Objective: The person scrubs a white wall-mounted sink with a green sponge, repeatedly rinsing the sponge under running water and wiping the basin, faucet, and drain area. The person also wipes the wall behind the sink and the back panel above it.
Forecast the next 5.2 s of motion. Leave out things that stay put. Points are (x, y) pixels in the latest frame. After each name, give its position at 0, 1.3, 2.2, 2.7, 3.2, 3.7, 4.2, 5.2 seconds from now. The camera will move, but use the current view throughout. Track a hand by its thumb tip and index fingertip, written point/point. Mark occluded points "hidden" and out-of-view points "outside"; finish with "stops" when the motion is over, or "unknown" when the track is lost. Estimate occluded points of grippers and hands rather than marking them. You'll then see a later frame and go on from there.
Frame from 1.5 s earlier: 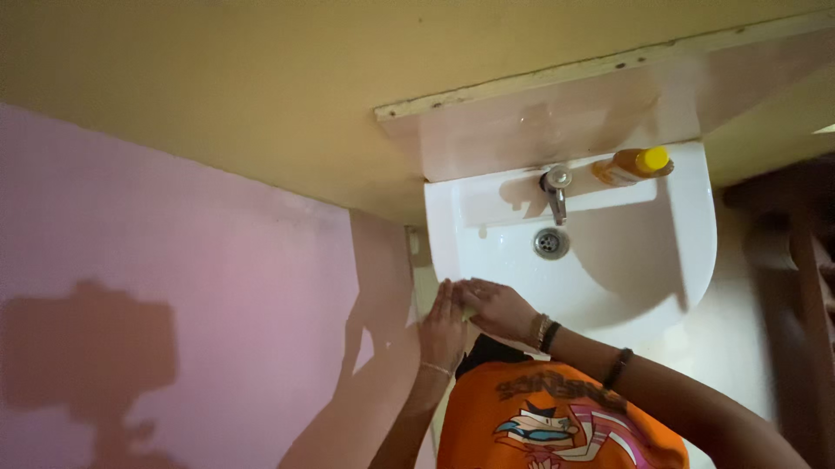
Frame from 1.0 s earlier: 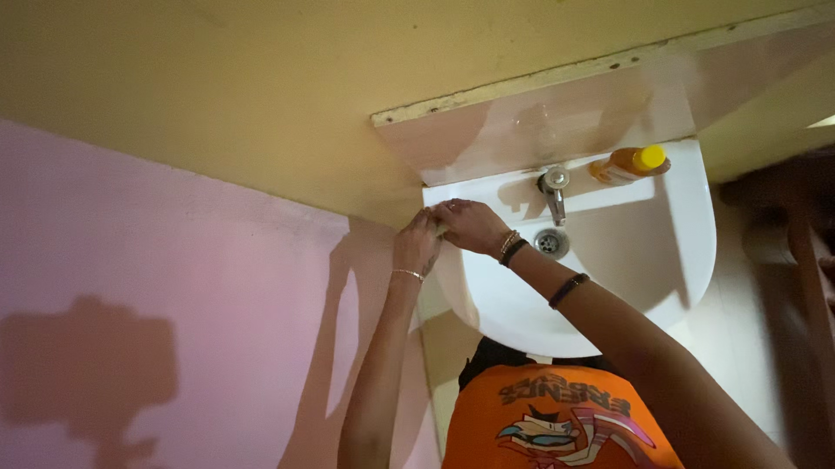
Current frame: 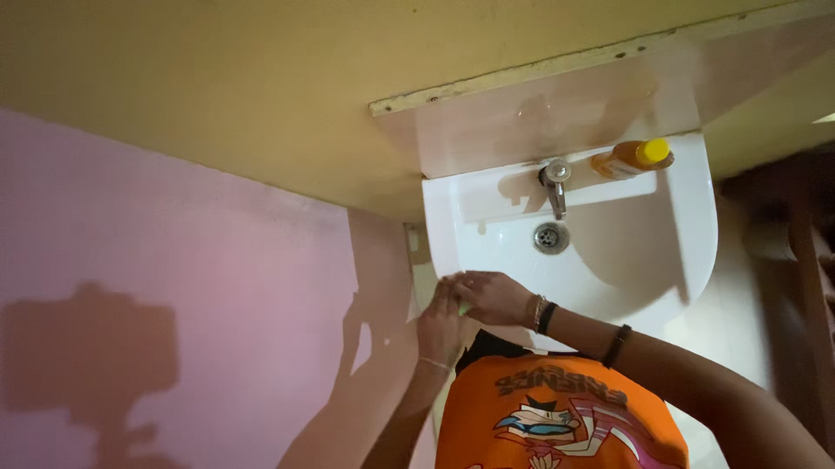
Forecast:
green sponge: (463, 306) (466, 300) (447, 236) (461, 290) (467, 281) (441, 221) (457, 281) (447, 212)
left hand: (456, 305)/(459, 279) (459, 296)/(454, 274) (448, 239)/(440, 214) (454, 288)/(448, 268) (458, 280)/(453, 260) (435, 220)/(435, 200) (455, 280)/(446, 257) (437, 209)/(437, 188)
right hand: (466, 311)/(457, 287) (475, 304)/(458, 279) (453, 238)/(442, 216) (469, 288)/(453, 270) (474, 284)/(456, 260) (449, 223)/(437, 203) (465, 280)/(450, 264) (455, 212)/(443, 190)

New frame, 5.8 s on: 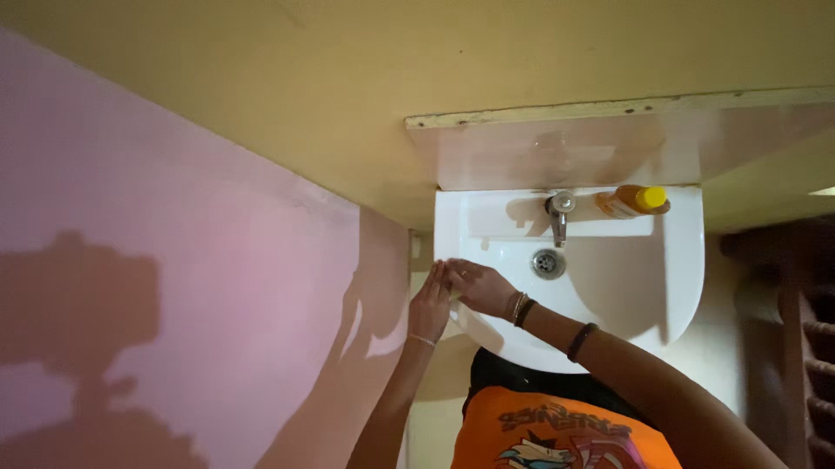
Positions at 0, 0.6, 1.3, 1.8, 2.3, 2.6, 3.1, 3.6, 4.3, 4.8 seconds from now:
green sponge: (453, 292) (477, 321) (455, 243) (461, 316) (463, 274) (453, 229) (450, 278) (472, 339) (459, 231) (446, 279)
left hand: (443, 286)/(446, 266) (464, 320)/(465, 298) (445, 242)/(450, 222) (447, 314)/(449, 289) (454, 270)/(453, 251) (446, 228)/(449, 211) (441, 273)/(443, 251) (465, 336)/(463, 310) (450, 231)/(457, 211) (441, 276)/(439, 256)
right hand: (461, 289)/(452, 270) (480, 325)/(473, 302) (459, 244)/(454, 223) (465, 318)/(456, 293) (469, 277)/(461, 252) (462, 235)/(454, 212) (458, 276)/(449, 260) (484, 336)/(466, 314) (466, 234)/(460, 211) (454, 271)/(446, 259)

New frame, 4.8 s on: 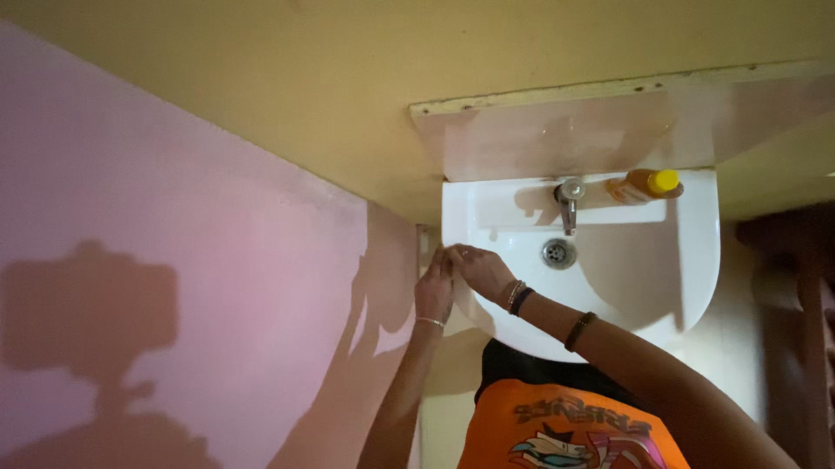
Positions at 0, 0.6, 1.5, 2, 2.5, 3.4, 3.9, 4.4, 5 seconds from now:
green sponge: (454, 271) (469, 321) (466, 312) (474, 325) (513, 338) (460, 322) (503, 351) (572, 351) (458, 326)
left hand: (448, 268)/(446, 248) (468, 322)/(450, 302) (462, 315)/(457, 303) (471, 337)/(470, 322) (513, 349)/(512, 349) (456, 331)/(457, 322) (503, 360)/(498, 356) (578, 348)/(567, 362) (458, 329)/(453, 325)
right hand: (462, 263)/(453, 251) (476, 317)/(465, 308) (481, 302)/(466, 296) (482, 315)/(469, 312) (515, 329)/(510, 330) (473, 314)/(464, 314) (503, 338)/(499, 338) (574, 335)/(572, 332) (467, 319)/(465, 318)

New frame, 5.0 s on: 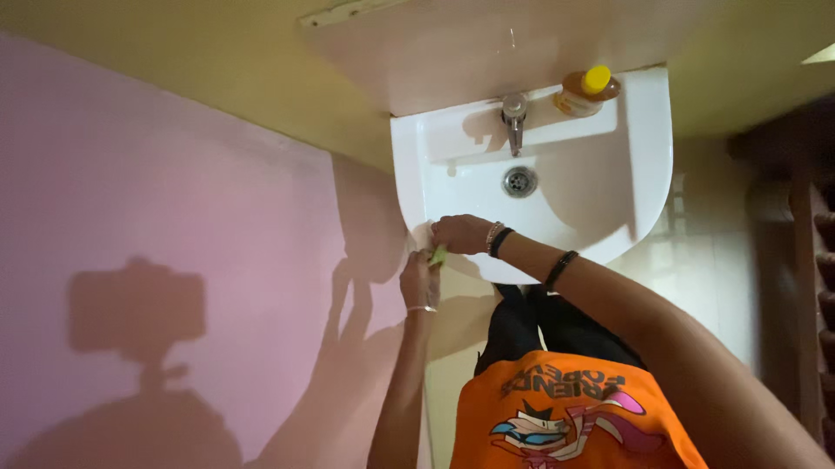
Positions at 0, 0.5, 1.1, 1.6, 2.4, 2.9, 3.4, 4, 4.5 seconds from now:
green sponge: (437, 255) (529, 281) (610, 200) (641, 226) (711, 64) (699, 147) (689, 210) (573, 233) (570, 161)
left hand: (437, 259)/(432, 255) (533, 285)/(523, 279) (601, 202)/(599, 197) (623, 231)/(626, 226) (695, 93)/(694, 63) (680, 160)/(680, 152) (671, 202)/(684, 197) (547, 230)/(562, 230) (545, 167)/(567, 155)
right hand: (444, 247)/(443, 246) (524, 266)/(522, 267) (631, 197)/(619, 193) (649, 238)/(647, 219) (711, 67)/(701, 53) (716, 152)/(709, 130) (683, 215)/(695, 202) (574, 241)/(577, 239) (583, 177)/(582, 165)

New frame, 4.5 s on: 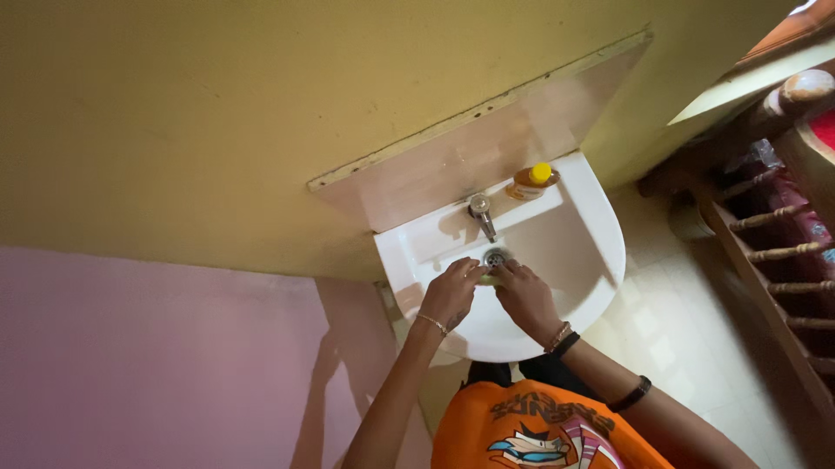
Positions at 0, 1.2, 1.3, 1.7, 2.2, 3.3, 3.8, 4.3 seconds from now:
green sponge: (487, 276) (432, 275) (432, 284) (497, 333) (430, 275) (446, 273) (496, 323) (433, 280)
left hand: (467, 287)/(482, 272) (418, 294)/(417, 290) (427, 302)/(426, 303) (482, 327)/(477, 332) (436, 287)/(434, 286) (445, 291)/(445, 285) (488, 322)/(486, 319) (410, 308)/(404, 299)
right hand: (502, 286)/(497, 276) (440, 289)/(431, 280) (440, 297)/(438, 293) (492, 323)/(497, 322) (450, 287)/(442, 278) (464, 284)/(454, 271) (501, 318)/(501, 315) (443, 285)/(436, 278)

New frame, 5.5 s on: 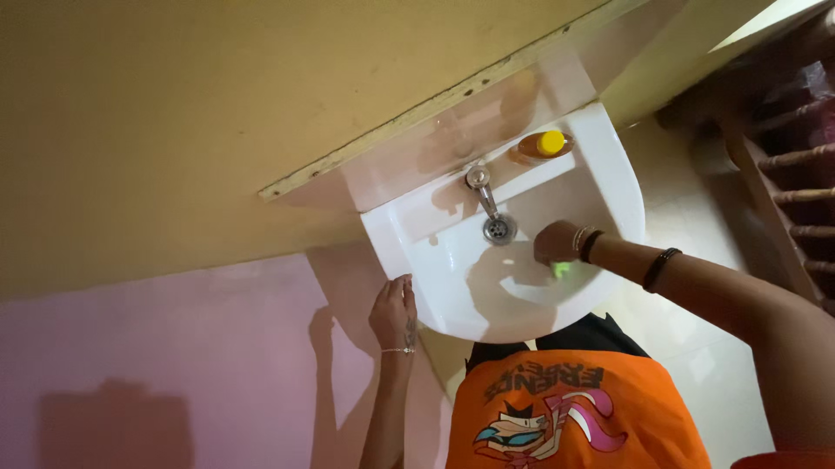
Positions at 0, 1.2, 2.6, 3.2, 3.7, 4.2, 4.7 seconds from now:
green sponge: (560, 267) (575, 201) (561, 197) (545, 197) (429, 279) (498, 249) (534, 202)
left hand: (405, 282)/(407, 278) (523, 271)/(522, 257) (502, 273)/(501, 260) (494, 281)/(487, 268) (448, 327)/(443, 303) (477, 314)/(471, 291) (471, 312)/(464, 291)
right hand: (545, 264)/(549, 262) (564, 226)/(556, 206) (567, 219)/(562, 203) (551, 213)/(549, 200) (445, 293)/(434, 276) (507, 265)/(503, 250) (529, 224)/(528, 208)

